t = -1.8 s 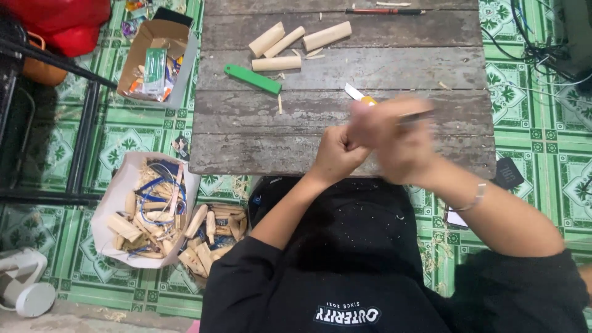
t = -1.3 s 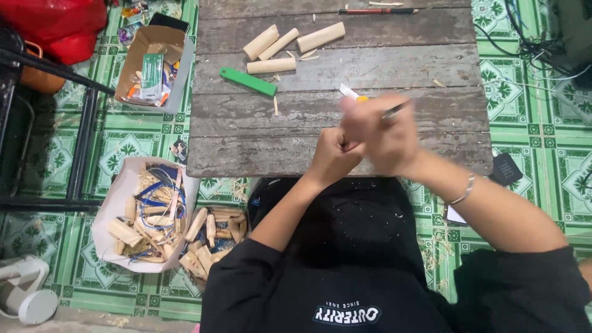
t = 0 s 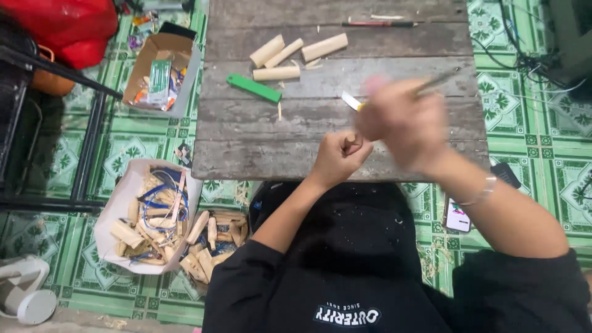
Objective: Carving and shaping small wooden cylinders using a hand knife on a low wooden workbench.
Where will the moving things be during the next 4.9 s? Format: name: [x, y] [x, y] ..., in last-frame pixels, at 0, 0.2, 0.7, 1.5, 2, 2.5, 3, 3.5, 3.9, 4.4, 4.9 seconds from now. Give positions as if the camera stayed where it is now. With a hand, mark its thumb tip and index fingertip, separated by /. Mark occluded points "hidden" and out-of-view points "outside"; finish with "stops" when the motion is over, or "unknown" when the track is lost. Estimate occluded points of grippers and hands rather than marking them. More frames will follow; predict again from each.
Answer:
wooden-handled carving chisel: [427, 86] [365, 127] [392, 84] [394, 96] stops
wooden-handled carving chisel: [350, 142] [348, 141] [345, 141] hidden hidden hidden hidden hidden [364, 147] [358, 151] [359, 151]
pale wooden cylinder piece: hidden hidden hidden [341, 154] [339, 154] [341, 163] [337, 166] [347, 153] stops
left hand: [364, 148]/[346, 164] [365, 142]/[346, 156] [366, 140]/[348, 156] [345, 191]/[336, 124] [350, 189]/[338, 127] [343, 190]/[348, 128] [337, 187]/[355, 131] [354, 185]/[345, 127] stops
right hand: [367, 95]/[385, 133] [328, 115]/[359, 153] [381, 92]/[393, 100] [351, 130]/[347, 150] [355, 123]/[358, 157] [339, 134]/[347, 162] [324, 141]/[341, 164] [403, 132]/[399, 158] [393, 116]/[397, 145] [382, 121]/[382, 149] [381, 124]/[385, 149]

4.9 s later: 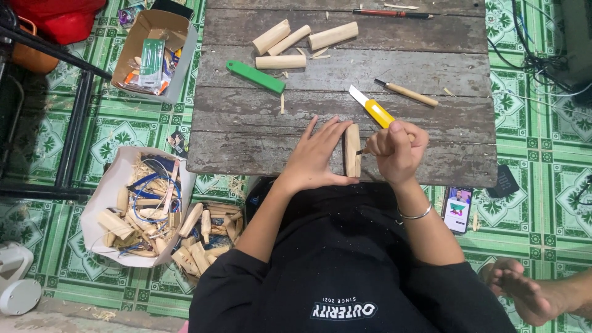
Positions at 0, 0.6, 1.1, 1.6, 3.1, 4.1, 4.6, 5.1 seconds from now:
left hand: [358, 187]/[353, 123] [358, 187]/[353, 124] [357, 187]/[353, 124] [358, 188]/[350, 113] [361, 187]/[364, 110] [358, 193]/[348, 116] stops
right hand: [394, 123]/[395, 150] [393, 123]/[395, 152] [395, 119]/[393, 151] [373, 125]/[378, 157] [418, 150]/[409, 167] [431, 140]/[414, 166] [421, 147]/[409, 172] [381, 130]/[386, 155]

